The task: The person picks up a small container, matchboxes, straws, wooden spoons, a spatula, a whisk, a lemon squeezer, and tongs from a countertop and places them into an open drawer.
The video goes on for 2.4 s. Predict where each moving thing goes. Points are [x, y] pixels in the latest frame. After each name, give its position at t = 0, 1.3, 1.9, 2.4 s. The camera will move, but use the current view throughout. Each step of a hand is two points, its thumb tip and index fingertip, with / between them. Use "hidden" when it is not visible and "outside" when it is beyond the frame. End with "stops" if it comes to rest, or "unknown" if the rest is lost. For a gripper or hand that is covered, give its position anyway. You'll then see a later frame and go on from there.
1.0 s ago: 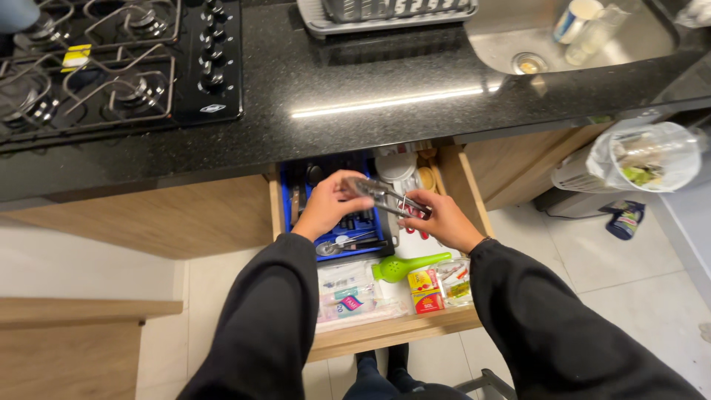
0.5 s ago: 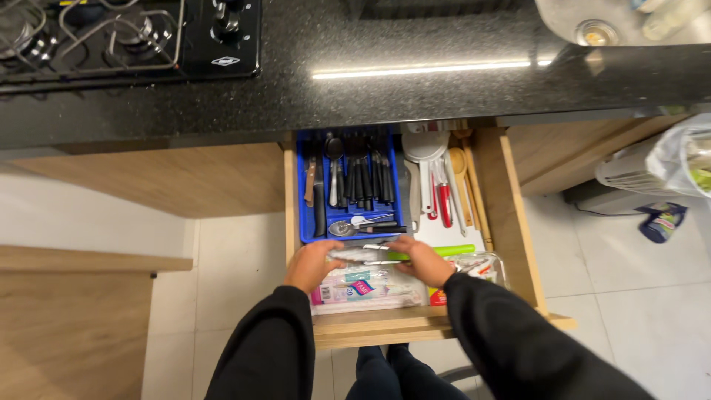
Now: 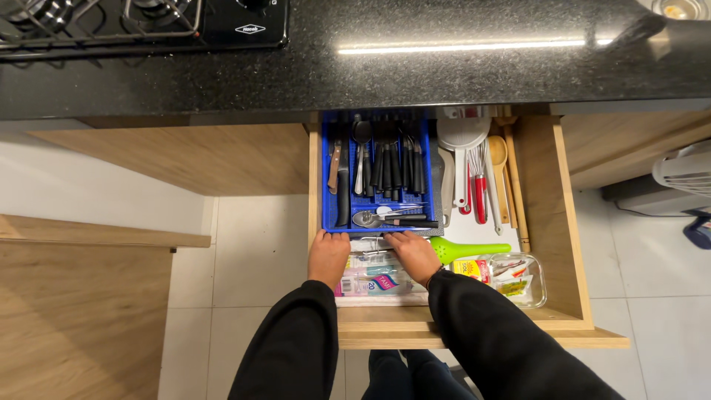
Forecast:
metal tongs: [368, 244] [377, 275] stops
wooden utensil drawer: [442, 224] [443, 239] [443, 244] [440, 215]
left hand: [339, 242]/[342, 244] [311, 319]/[300, 295] [352, 356]/[327, 304] [352, 289]/[325, 239]
right hand: [393, 249]/[385, 239] [604, 303]/[651, 293] [551, 364]/[627, 318] [544, 296]/[649, 288]

